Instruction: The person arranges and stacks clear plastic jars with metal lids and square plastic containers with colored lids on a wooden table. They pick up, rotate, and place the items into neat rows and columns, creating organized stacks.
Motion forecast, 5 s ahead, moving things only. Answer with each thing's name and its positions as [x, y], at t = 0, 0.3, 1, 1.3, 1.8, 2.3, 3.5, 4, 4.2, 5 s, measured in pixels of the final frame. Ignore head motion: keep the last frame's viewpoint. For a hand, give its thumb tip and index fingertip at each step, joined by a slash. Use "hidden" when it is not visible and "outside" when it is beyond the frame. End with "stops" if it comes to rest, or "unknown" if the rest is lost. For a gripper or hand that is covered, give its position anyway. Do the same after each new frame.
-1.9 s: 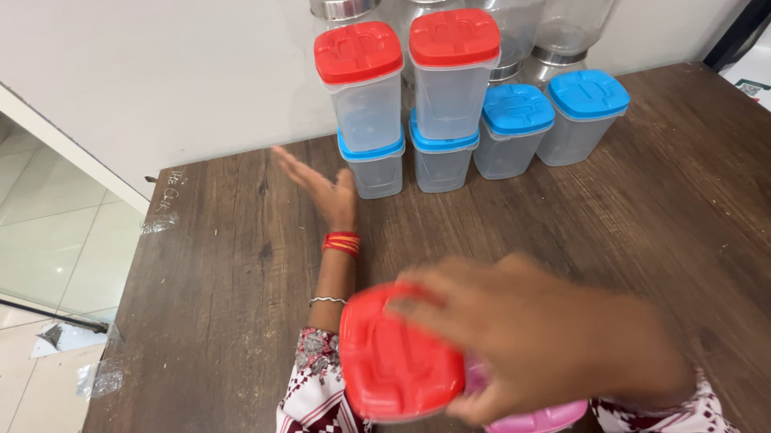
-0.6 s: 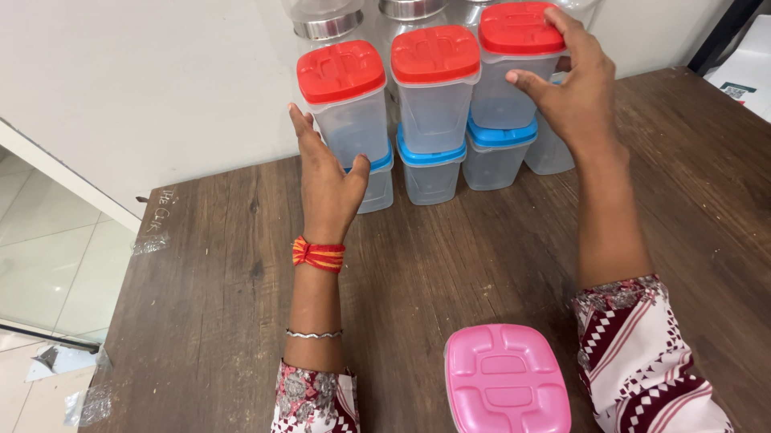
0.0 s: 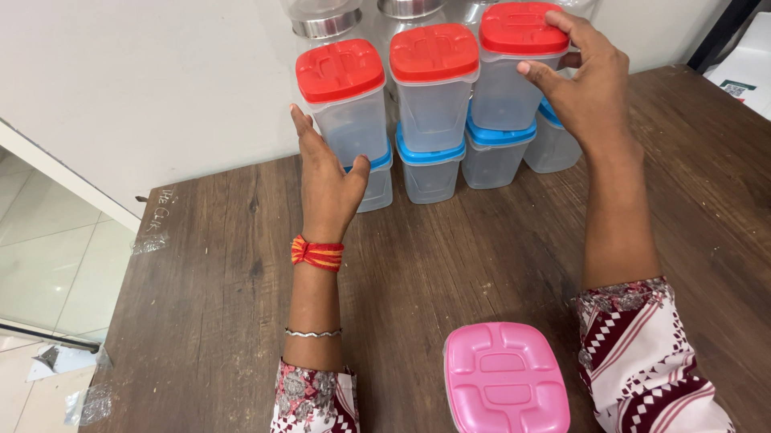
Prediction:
clear container with red lid: [347, 103] [347, 103] [347, 103] [347, 103] [347, 103] [347, 103] [334, 105] [332, 104] [330, 103] [323, 103]
left hand: [362, 159]/[286, 108] [363, 160]/[288, 108] [362, 160]/[287, 109] [362, 165]/[288, 117] [379, 187]/[291, 153] [386, 214]/[314, 189] [375, 192]/[304, 168] [351, 207]/[313, 157] [397, 192]/[310, 172] [384, 189]/[301, 163]
right hand: [517, 70]/[546, 16] [531, 68]/[554, 9] [547, 65]/[556, 20] [534, 83]/[598, 28] [474, 172]/[551, 121] [462, 174]/[536, 137] [466, 173]/[522, 141] stops

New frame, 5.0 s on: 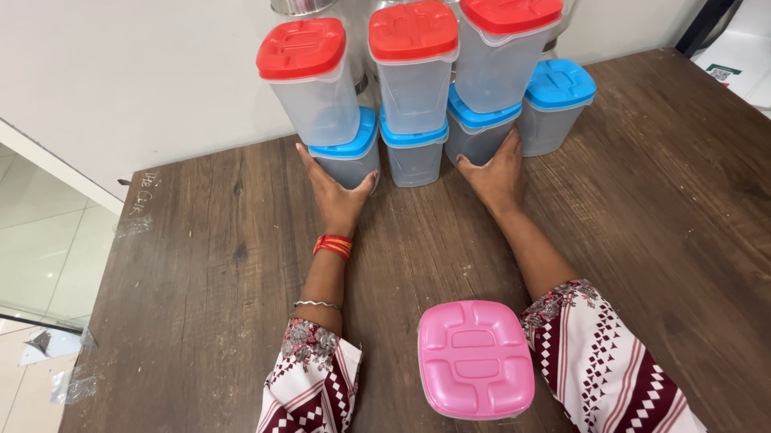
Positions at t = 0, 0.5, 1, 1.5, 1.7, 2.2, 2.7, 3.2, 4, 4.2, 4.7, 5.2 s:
clear container with blue lid: [479, 136] [480, 134] [477, 131] [476, 132] [478, 131] [474, 141] [464, 146] stops
left hand: [376, 173]/[292, 145] [389, 173]/[284, 151] [360, 112]/[271, 91] [374, 118]/[288, 96] [373, 117]/[286, 95] [439, 185]/[408, 154] [434, 193]/[384, 154] [445, 193]/[392, 154] [450, 198]/[394, 163] [444, 187]/[387, 157] [421, 162]/[388, 146] [437, 186]/[387, 161]
right hand: [458, 159]/[516, 122] [457, 160]/[516, 122] [455, 156]/[513, 119] [454, 158]/[514, 120] [456, 159]/[515, 124] [459, 161]/[517, 130] [442, 189]/[463, 138] [439, 197]/[451, 148] [446, 170]/[446, 158] [448, 171]/[454, 167] [442, 170]/[456, 169] [457, 126]/[474, 107]

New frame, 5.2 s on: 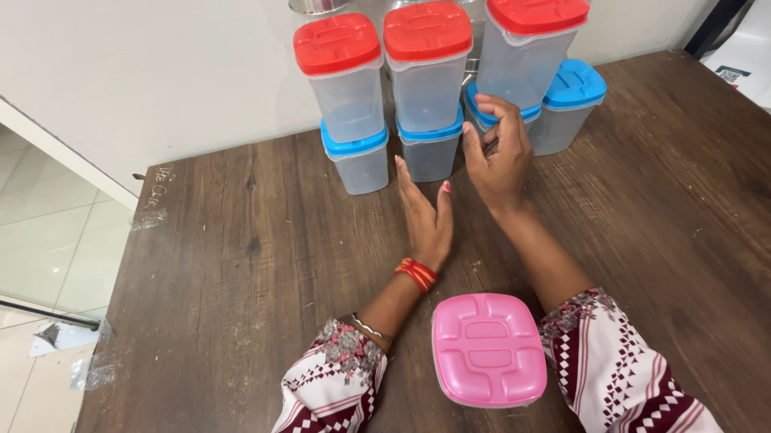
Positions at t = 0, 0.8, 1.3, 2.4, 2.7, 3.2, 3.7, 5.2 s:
clear container with red lid: [524, 49] [524, 49] [524, 49] [524, 49] [512, 56] [512, 58] [512, 58] [502, 62]
clear container with blue lid: [487, 127] [487, 127] [487, 127] [487, 127] [487, 145] [486, 148] [486, 148] [480, 144]
clear container with blue lid: [565, 107] [565, 107] [565, 107] [558, 118] [555, 121] [567, 118] [570, 119] [555, 111]
left hand: [445, 184]/[396, 158] [420, 127]/[391, 86] [434, 130]/[390, 84] [366, 161]/[311, 127] [378, 167]/[307, 129] [376, 170]/[306, 133] [377, 171]/[321, 136] [368, 164]/[319, 136]
right hand: [467, 124]/[484, 106] [468, 125]/[476, 64] [470, 123]/[476, 69] [548, 139]/[578, 100] [546, 146]/[580, 100] [557, 150]/[590, 114] [536, 144]/[597, 127] [455, 164]/[504, 122]

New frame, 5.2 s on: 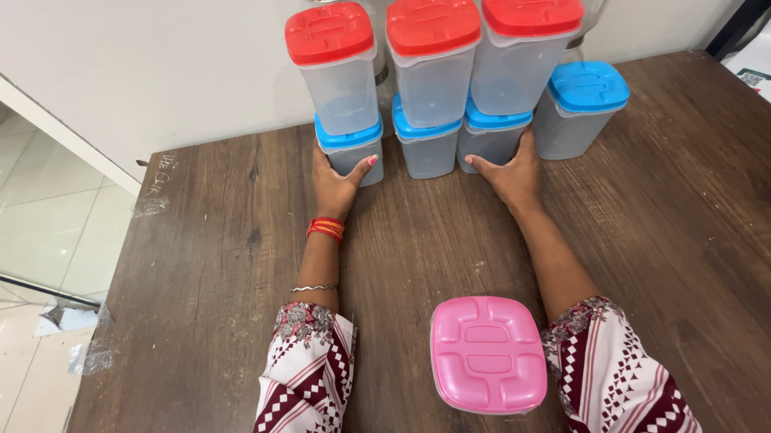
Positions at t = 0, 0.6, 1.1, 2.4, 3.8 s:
clear container with blue lid: [578, 111] [578, 111] [578, 111] [550, 130] [568, 137]
clear container with pink lid: [488, 355] [488, 355] [654, 24] [580, 43] [588, 40]
left hand: [376, 158]/[327, 127] [362, 156]/[298, 130] [347, 153]/[299, 136] [562, 190]/[523, 116] [580, 134]/[536, 93]
right hand: [466, 159]/[519, 117] [507, 308]/[480, 230] [672, 55]/outside [552, 143]/[565, 91] [556, 96]/[629, 32]

